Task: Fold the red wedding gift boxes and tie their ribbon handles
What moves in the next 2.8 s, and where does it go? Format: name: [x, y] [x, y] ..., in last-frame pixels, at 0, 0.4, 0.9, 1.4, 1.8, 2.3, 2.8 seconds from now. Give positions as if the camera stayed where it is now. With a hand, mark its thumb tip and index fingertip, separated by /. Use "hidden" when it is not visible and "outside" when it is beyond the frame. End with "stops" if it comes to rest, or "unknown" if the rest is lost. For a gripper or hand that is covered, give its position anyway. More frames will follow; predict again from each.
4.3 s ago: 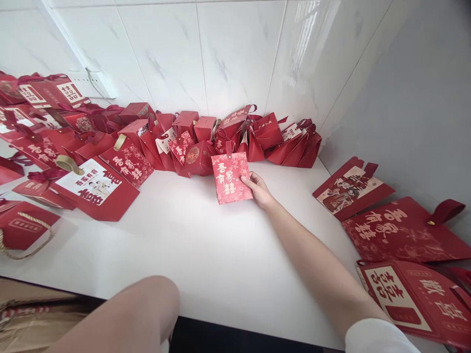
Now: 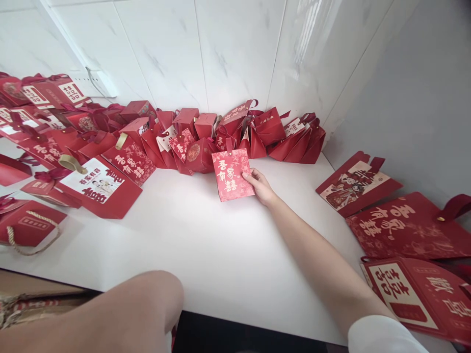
red floral gift box with ribbon handle: [233, 175] [233, 174] [240, 193] [226, 209] [206, 204] [200, 196] [226, 208]
right hand: [244, 174]/[245, 175] [244, 174]/[245, 175] [258, 165]/[251, 178] [241, 182]/[239, 196] [240, 185]/[227, 190] [243, 176]/[237, 179] [237, 184]/[232, 181]

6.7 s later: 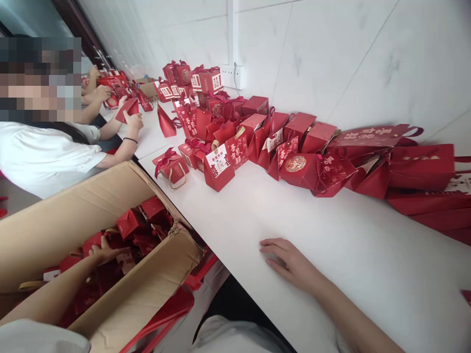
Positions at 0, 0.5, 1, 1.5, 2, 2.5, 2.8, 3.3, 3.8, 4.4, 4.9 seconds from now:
red floral gift box with ribbon handle: outside outside outside outside outside [450, 189] [382, 202] [382, 204] [384, 200] [377, 200] [371, 203]
right hand: [272, 260]/[262, 254] [320, 227]/[311, 217] outside/[469, 208] outside outside outside/[440, 176] [392, 196]/[382, 203] [368, 190]/[353, 182] [383, 180]/[372, 177] [393, 192]/[370, 184] [373, 194]/[375, 201]

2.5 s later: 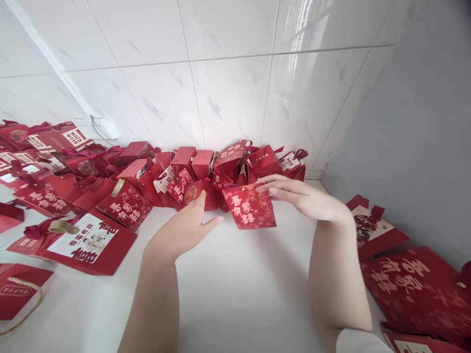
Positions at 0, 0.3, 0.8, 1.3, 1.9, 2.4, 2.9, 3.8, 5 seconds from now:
red floral gift box with ribbon handle: [250, 207] [239, 225] [238, 228] [233, 227] [233, 228] [233, 230] [233, 219] [234, 205] [227, 215]
left hand: [221, 217]/[209, 196] [222, 220]/[219, 224] [225, 215]/[220, 227] [229, 213]/[234, 215] [226, 213]/[233, 217] [231, 214]/[230, 221] [225, 200]/[226, 204] [229, 190]/[229, 192] [230, 193]/[224, 199]
right hand: [272, 189]/[256, 190] [250, 211]/[250, 217] [239, 212]/[226, 210] [237, 203]/[229, 205] [249, 207]/[235, 207] [243, 213]/[246, 218] [237, 199]/[240, 203] [243, 192]/[246, 192] [242, 197]/[245, 198]

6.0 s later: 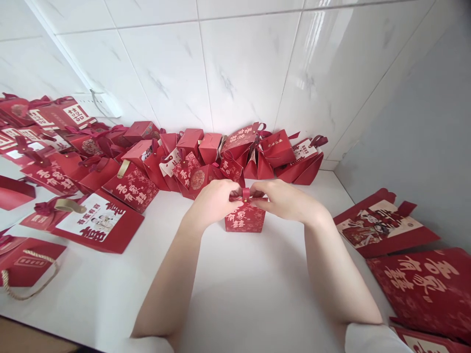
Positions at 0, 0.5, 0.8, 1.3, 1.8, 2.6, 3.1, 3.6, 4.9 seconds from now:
red floral gift box with ribbon handle: [245, 216] [245, 215] [245, 217] [245, 209] [249, 223] [240, 217] [251, 196] [252, 208] [247, 201]
left hand: [241, 201]/[239, 202] [244, 202]/[234, 207] [241, 200]/[241, 205] [224, 180]/[227, 172] [242, 205]/[236, 201] [230, 207]/[229, 209] [215, 165]/[216, 158] [237, 176]/[239, 184] [237, 178]/[231, 190]
right hand: [257, 201]/[255, 204] [251, 195]/[247, 200] [252, 190]/[251, 195] [253, 189]/[256, 190] [252, 205]/[250, 205] [250, 211]/[234, 204] [286, 150]/[250, 158] [285, 152]/[261, 158] [262, 171]/[264, 174]

